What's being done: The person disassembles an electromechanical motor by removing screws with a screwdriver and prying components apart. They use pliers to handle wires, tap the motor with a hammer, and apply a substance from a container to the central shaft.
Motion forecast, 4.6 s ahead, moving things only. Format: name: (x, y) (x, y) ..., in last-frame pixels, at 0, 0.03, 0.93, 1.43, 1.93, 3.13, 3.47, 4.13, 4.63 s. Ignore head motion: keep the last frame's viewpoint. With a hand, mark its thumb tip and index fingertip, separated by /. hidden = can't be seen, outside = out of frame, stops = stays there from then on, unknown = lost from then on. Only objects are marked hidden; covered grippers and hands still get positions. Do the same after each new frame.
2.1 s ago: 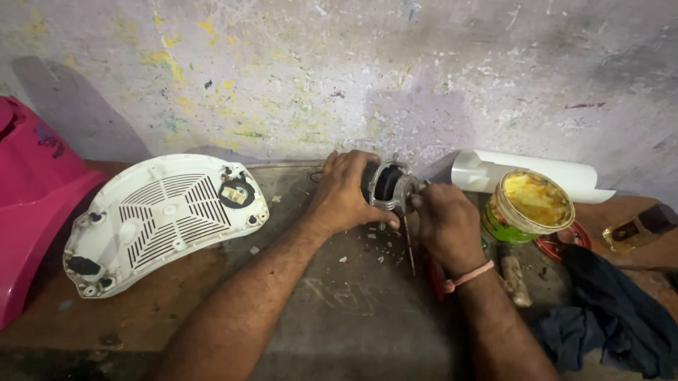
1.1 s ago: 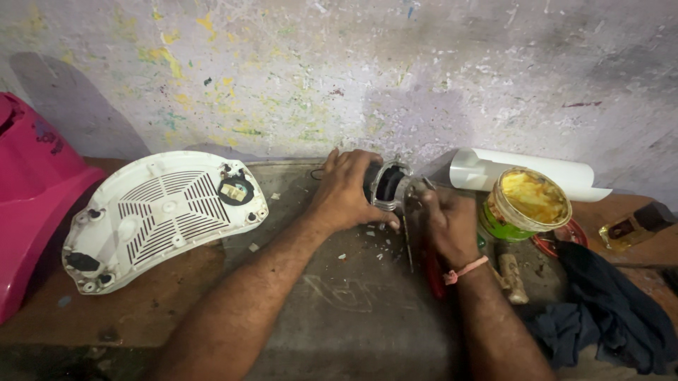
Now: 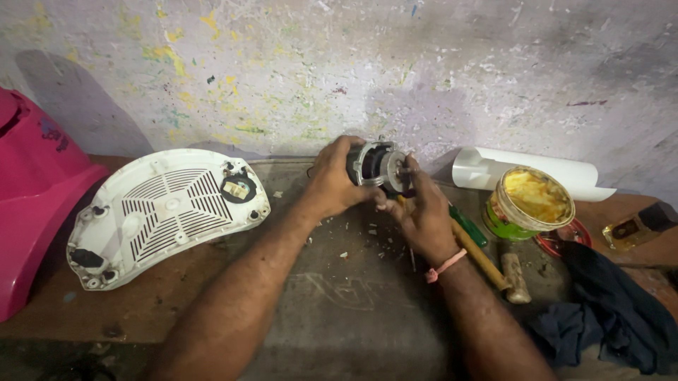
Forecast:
grey electric motor with wires: (375, 166) (375, 166) (378, 172) (375, 172) (376, 174) (351, 185) (353, 182) (361, 184) (360, 184)
left hand: (384, 197)/(363, 143) (381, 203)/(362, 142) (371, 209)/(362, 141) (372, 209)/(360, 140) (373, 211)/(363, 141) (344, 158)/(315, 169) (352, 165)/(322, 175) (349, 169)/(336, 148) (350, 174)/(336, 144)
right hand: (380, 205)/(410, 155) (380, 203)/(411, 155) (385, 193)/(408, 170) (396, 194)/(408, 170) (409, 199)/(416, 159) (447, 202)/(452, 201) (459, 214)/(464, 212) (460, 210)/(467, 207) (454, 210)/(469, 207)

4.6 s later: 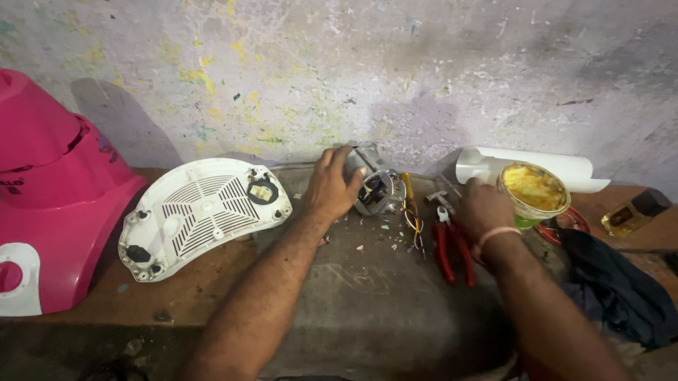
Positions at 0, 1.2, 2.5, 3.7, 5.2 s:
green-handled screwdriver: (456, 192) (399, 224) (405, 233) (404, 244) (507, 246)
left hand: (361, 171)/(348, 144) (356, 213)/(340, 151) (372, 189)/(334, 156) (373, 185)/(337, 154) (366, 174)/(338, 149)
right hand: (458, 201)/(471, 197) (392, 262)/(393, 242) (386, 248)/(403, 252) (385, 249)/(402, 254) (438, 262)/(445, 269)

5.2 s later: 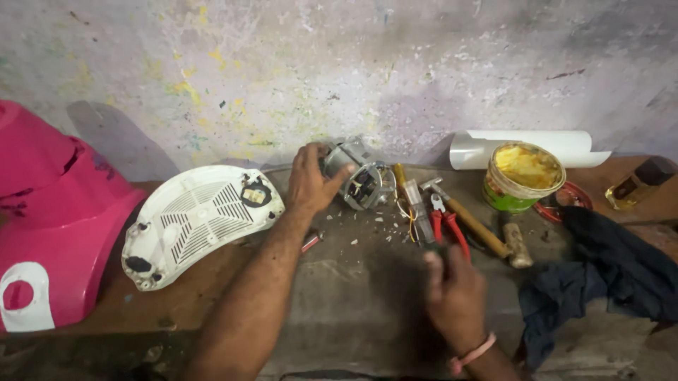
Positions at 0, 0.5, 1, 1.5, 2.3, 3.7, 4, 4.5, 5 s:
grey electric motor with wires: (358, 176) (366, 181) (354, 182) (338, 190) (339, 192) stops
green-handled screwdriver: (426, 231) (439, 198) (420, 204) (398, 212) (392, 218) stops
left hand: (352, 168)/(322, 146) (380, 142)/(355, 138) (341, 149)/(338, 143) (334, 152)/(332, 148) (334, 153)/(333, 150) (339, 157)/(340, 151) stops
right hand: (425, 251)/(434, 257) (441, 218)/(450, 205) (426, 222)/(432, 207) (408, 236)/(409, 215) (399, 235)/(400, 219) (390, 227)/(409, 235) stops

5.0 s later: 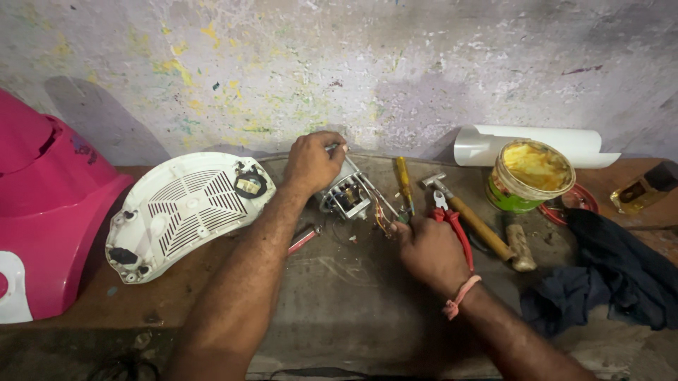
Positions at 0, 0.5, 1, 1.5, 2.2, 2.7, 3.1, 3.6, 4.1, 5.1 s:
grey electric motor with wires: (343, 187) (342, 185) (338, 171) (351, 165) (342, 175) (356, 178) (361, 175) (362, 170) (358, 166) (359, 166)
green-handled screwdriver: (398, 218) (397, 210) (349, 187) (382, 160) (386, 171) (400, 179) (410, 212) (399, 230) (391, 224) (393, 225)
left hand: (342, 148)/(344, 142) (338, 142)/(338, 137) (332, 141)/(321, 119) (330, 158)/(320, 148) (313, 141)/(312, 140) (338, 135)/(331, 137) (355, 127)/(341, 129) (358, 149)/(338, 125) (351, 155)/(320, 132) (354, 166)/(323, 131)
right hand: (396, 224)/(410, 235) (383, 223)/(403, 206) (345, 202)/(368, 182) (373, 173)/(388, 177) (376, 169)/(377, 178) (393, 180)/(390, 188) (418, 229)/(421, 212) (410, 250)/(406, 231) (398, 244)/(397, 224) (401, 245)/(400, 224)

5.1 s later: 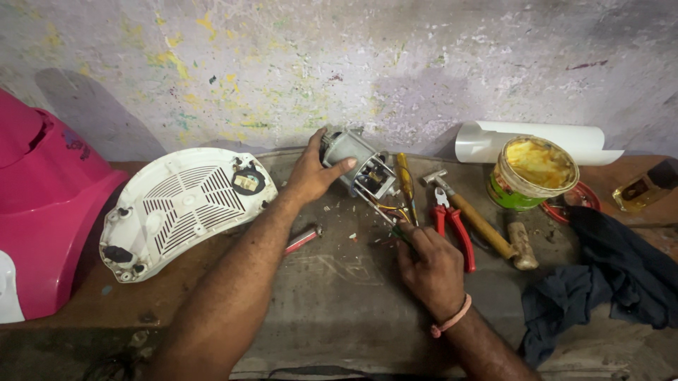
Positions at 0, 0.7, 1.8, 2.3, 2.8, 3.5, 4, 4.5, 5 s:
green-handled screwdriver: (393, 223) (392, 223) (394, 231) (395, 228) (399, 228) (467, 191) (456, 187) (469, 192) (469, 192)
left hand: (354, 163)/(322, 128) (354, 161)/(321, 130) (351, 136)/(322, 131) (350, 137)/(320, 133) (351, 137)/(321, 133) (305, 131)/(309, 135) (321, 132)/(328, 133) (325, 130)/(324, 144) (324, 132)/(328, 138)
right hand: (401, 243)/(400, 223) (405, 248)/(399, 222) (390, 234)/(410, 233) (396, 233)/(412, 234) (391, 233)/(410, 236) (459, 199)/(474, 194) (462, 201)/(472, 201) stops

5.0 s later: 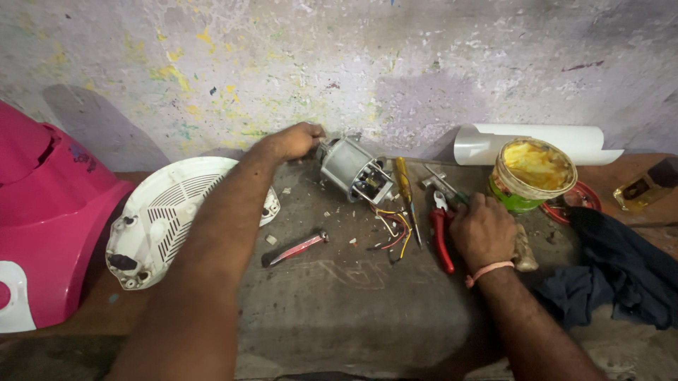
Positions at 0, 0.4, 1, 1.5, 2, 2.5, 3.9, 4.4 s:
dark blue cloth rag: (606, 271) (606, 271) (606, 271) (606, 271) (606, 271) (582, 288) (413, 273) (451, 275)
left hand: (322, 140)/(326, 147) (321, 141)/(325, 148) (324, 141)/(325, 150) (325, 139)/(321, 153) (323, 124)/(305, 143) (281, 83)/(338, 78) (421, 155)/(461, 155) (421, 179)/(460, 147)
right hand: (461, 205)/(472, 207) (461, 206)/(472, 208) (460, 205)/(472, 206) (460, 206)/(472, 207) (470, 202)/(486, 188) (601, 216)/(625, 232) (448, 180)/(455, 158) (475, 191)/(467, 178)

